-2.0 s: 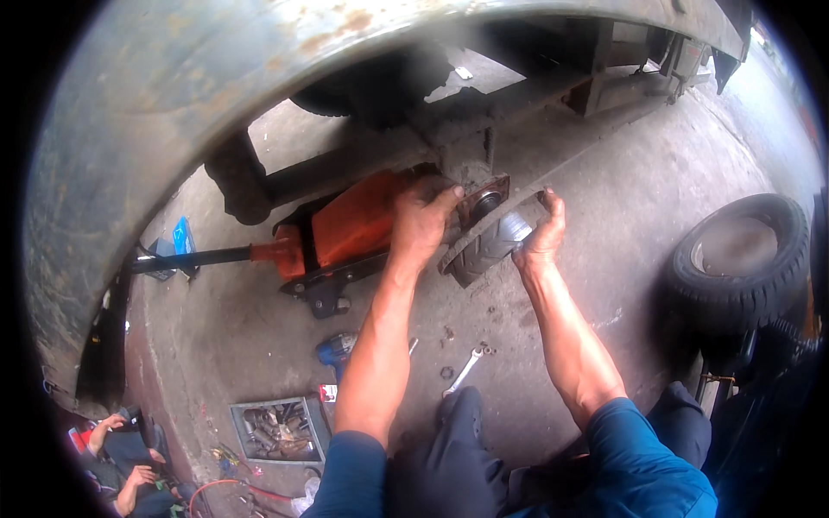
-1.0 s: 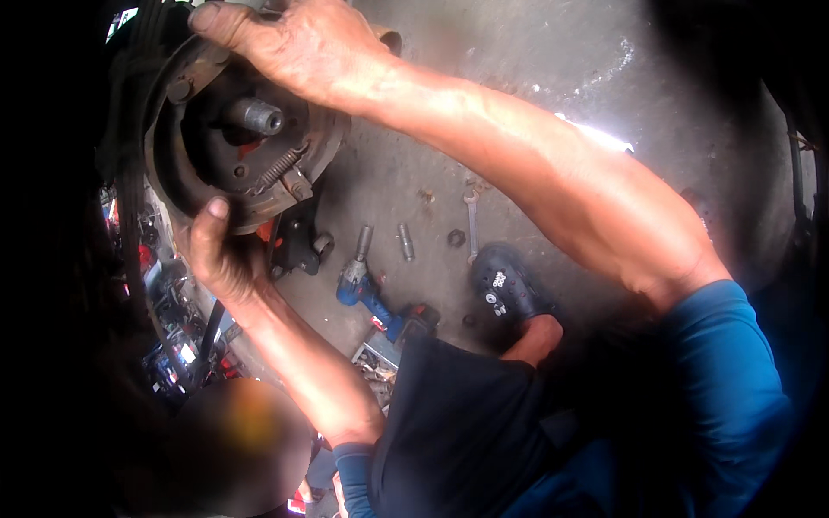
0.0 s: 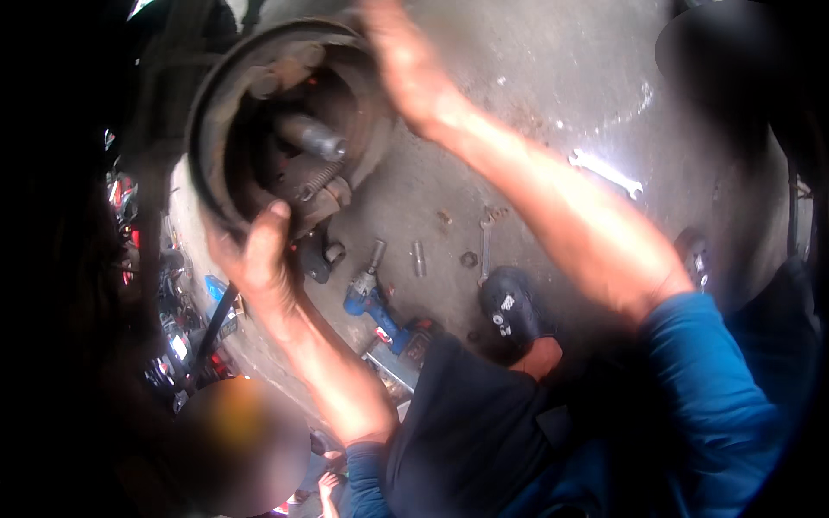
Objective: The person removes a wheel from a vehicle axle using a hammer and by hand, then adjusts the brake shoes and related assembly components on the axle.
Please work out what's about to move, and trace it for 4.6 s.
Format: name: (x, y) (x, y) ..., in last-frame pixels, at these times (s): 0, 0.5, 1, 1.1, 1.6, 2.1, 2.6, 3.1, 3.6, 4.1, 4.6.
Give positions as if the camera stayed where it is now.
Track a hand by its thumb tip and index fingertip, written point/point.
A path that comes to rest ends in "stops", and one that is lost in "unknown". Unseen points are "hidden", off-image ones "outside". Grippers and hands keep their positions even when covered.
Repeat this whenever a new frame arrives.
round brake backing plate with shoes and spring: (290, 129) (309, 129) (302, 127) (306, 120) (301, 142) (289, 162) (280, 131) (277, 136) (275, 135) (277, 138) (286, 138)
left hand: (275, 204)/(215, 148) (282, 205)/(239, 153) (280, 203)/(235, 153) (281, 204)/(228, 162) (284, 218)/(237, 171) (294, 229)/(235, 192) (281, 214)/(222, 158) (232, 190)/(222, 172) (183, 247)/(200, 174) (292, 201)/(209, 166) (316, 198)/(238, 188)
right hand: (364, 19)/(356, 25) (340, 98)/(300, 125) (327, 103)/(297, 120) (320, 98)/(288, 115) (370, 41)/(355, 60) (322, 47)/(330, 63) (320, 5)/(329, 33) (314, 7)/(317, 52) outside/(306, 39) (352, 0)/(320, 45) (322, 41)/(337, 51)

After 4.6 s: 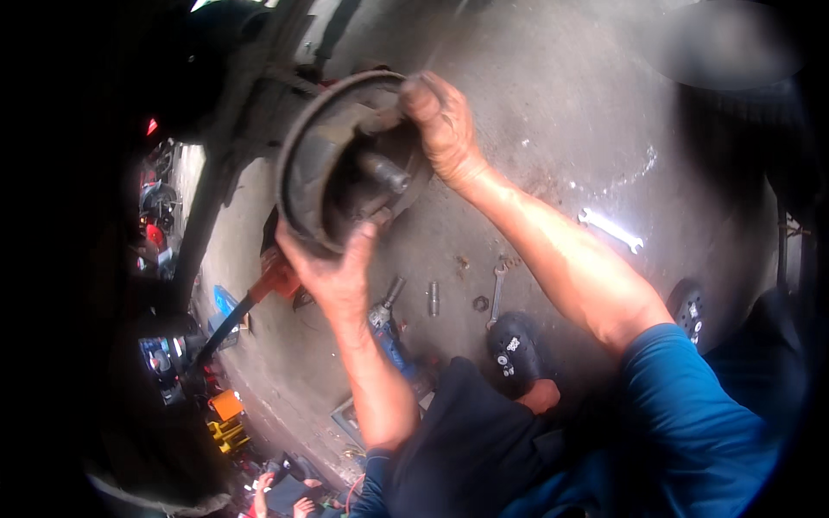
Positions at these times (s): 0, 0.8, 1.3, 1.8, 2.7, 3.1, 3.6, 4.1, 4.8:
round brake backing plate with shoes and spring: (355, 162) (411, 120) (435, 85) (406, 112) (353, 164) (372, 165) (376, 161) (392, 154) (342, 157)
left hand: (370, 217)/(299, 195) (429, 180)/(356, 177) (438, 194)/(409, 176) (361, 207)/(357, 165) (346, 214)/(317, 184) (361, 205)/(313, 156) (356, 207)/(307, 160) (367, 195)/(305, 144) (243, 228)/(255, 201)
right hand: (404, 92)/(402, 99) (429, 16)/(420, 29) outside/(404, 15) outside/(408, 12) (365, 111)/(370, 68) (418, 117)/(410, 58) (473, 112)/(419, 65) (498, 117)/(424, 74) (429, 94)/(388, 80)

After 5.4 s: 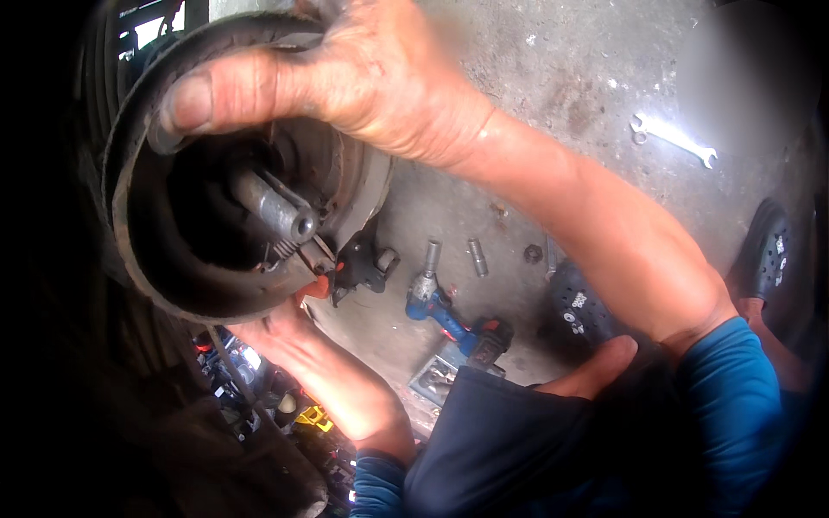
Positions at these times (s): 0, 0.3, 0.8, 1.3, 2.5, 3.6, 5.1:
round brake backing plate with shoes and spring: (246, 175) (242, 175) (244, 176) (252, 172) (247, 164) (260, 168) (318, 120)
left hand: (182, 252)/(186, 208) (197, 264)/(200, 217) (238, 243)/(225, 210) (217, 241)/(210, 212) (282, 259)/(216, 196) (248, 301)/(231, 209) (390, 173)/(280, 212)
right hand: (141, 102)/(209, 62) (169, 152)/(201, 76) (161, 153)/(204, 84) (180, 129)/(241, 79) (207, 110)/(273, 27) (330, 9)/(337, 80) outside

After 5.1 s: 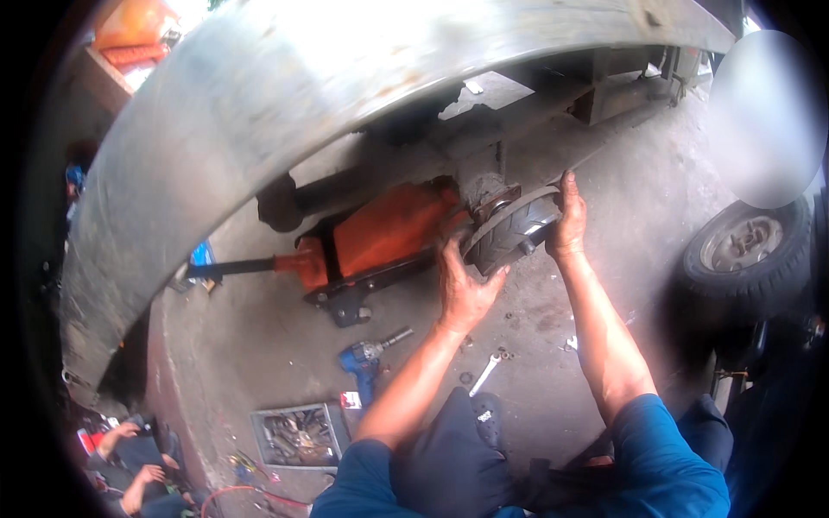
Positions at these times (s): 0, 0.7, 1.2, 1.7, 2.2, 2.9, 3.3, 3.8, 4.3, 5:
round brake backing plate with shoes and spring: (513, 229) (525, 229) (524, 230) (513, 227) (498, 222) (499, 221) (500, 221) (499, 219) (492, 216) (485, 214)
left hand: (504, 269)/(463, 231) (510, 267)/(480, 232) (474, 212)/(479, 206) (503, 274)/(456, 224) (493, 251)/(470, 214) (500, 249)/(474, 200) (502, 246)/(474, 192) (504, 243)/(482, 187) (489, 239)/(461, 190) (475, 240)/(451, 195)
right hand: (573, 174)/(547, 193) (580, 169)/(550, 180) (580, 171)/(556, 176) (565, 170)/(541, 183) (549, 167)/(532, 182) (557, 173)/(531, 181) (561, 173)/(533, 182) (558, 181)/(541, 209) (549, 168)/(521, 186) (543, 163)/(514, 181)

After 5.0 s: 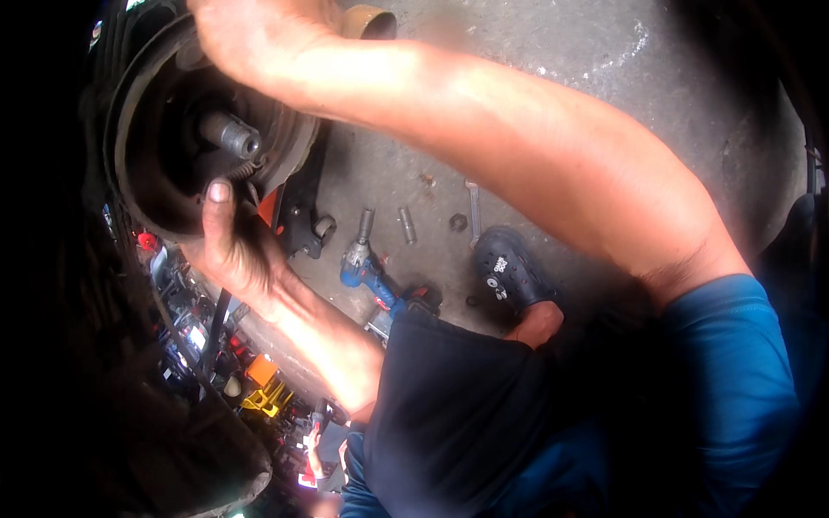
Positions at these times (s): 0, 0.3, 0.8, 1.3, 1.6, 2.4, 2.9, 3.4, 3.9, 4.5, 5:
round brake backing plate with shoes and spring: (211, 127) (208, 116) (212, 119) (208, 115) (207, 124) (217, 106) stops
small metal nut: (490, 170) (490, 170) (490, 170) (490, 170) (491, 166) (495, 156) (267, 200) hidden hidden hidden hidden
left hand: (223, 181)/(174, 158) (217, 165)/(168, 146) (222, 167)/(170, 146) (224, 163)/(164, 149) (220, 167)/(161, 155) (230, 156)/(177, 145) (227, 177)/(179, 149) (229, 169)/(181, 144) (229, 168)/(183, 144) stops
right hand: outside/(217, 28) outside/(216, 22) outside outside/(192, 21) (301, 16)/(336, 9) (505, 170)/(498, 158) (284, 176)/(287, 174) (223, 165)/(215, 150) (220, 147)/(200, 133) (221, 145)/(206, 131) (225, 154)/(207, 139)

